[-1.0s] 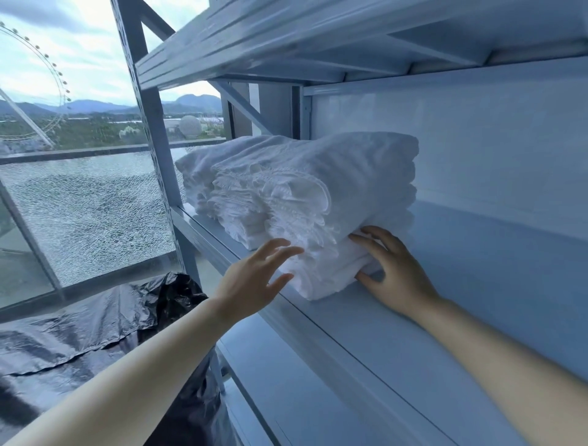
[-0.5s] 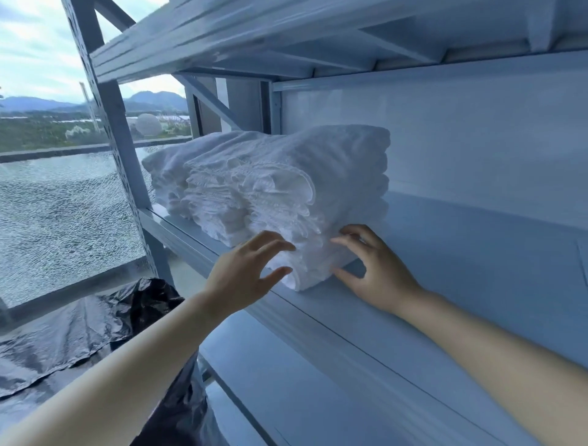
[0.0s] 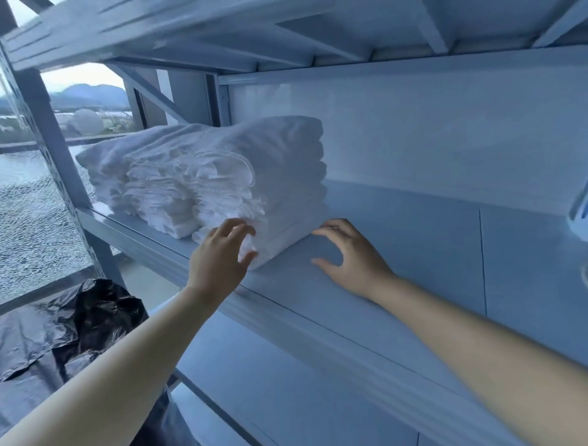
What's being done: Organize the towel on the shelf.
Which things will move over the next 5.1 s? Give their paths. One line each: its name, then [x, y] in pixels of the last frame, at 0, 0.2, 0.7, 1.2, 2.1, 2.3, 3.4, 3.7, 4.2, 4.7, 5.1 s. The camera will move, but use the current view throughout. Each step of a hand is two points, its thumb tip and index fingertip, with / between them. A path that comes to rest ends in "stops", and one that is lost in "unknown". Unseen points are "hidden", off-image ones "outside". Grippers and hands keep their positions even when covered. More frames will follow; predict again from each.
left hand: [253, 252]/[252, 235] [287, 258]/[283, 234] outside unknown
right hand: [313, 259]/[311, 233] [341, 269]/[336, 238] outside unknown

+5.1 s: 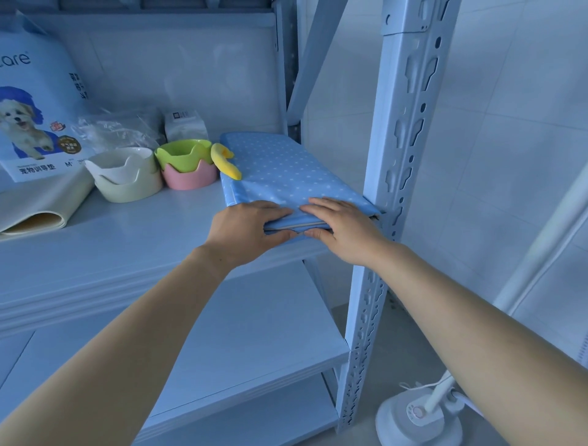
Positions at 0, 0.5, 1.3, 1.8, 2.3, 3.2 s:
folded blue polka-dot mat with yellow decoration: [285, 177] [282, 173] [273, 167] [268, 165] [263, 162] [262, 163]
left hand: [293, 227]/[290, 204] [284, 213]/[282, 193] [282, 200]/[278, 182] [263, 201]/[269, 178] [264, 190]/[264, 176] [264, 200]/[262, 179]
right hand: [305, 227]/[301, 203] [295, 212]/[291, 189] [296, 197]/[290, 178] [289, 191]/[284, 177] [288, 193]/[278, 169] [286, 193]/[281, 176]

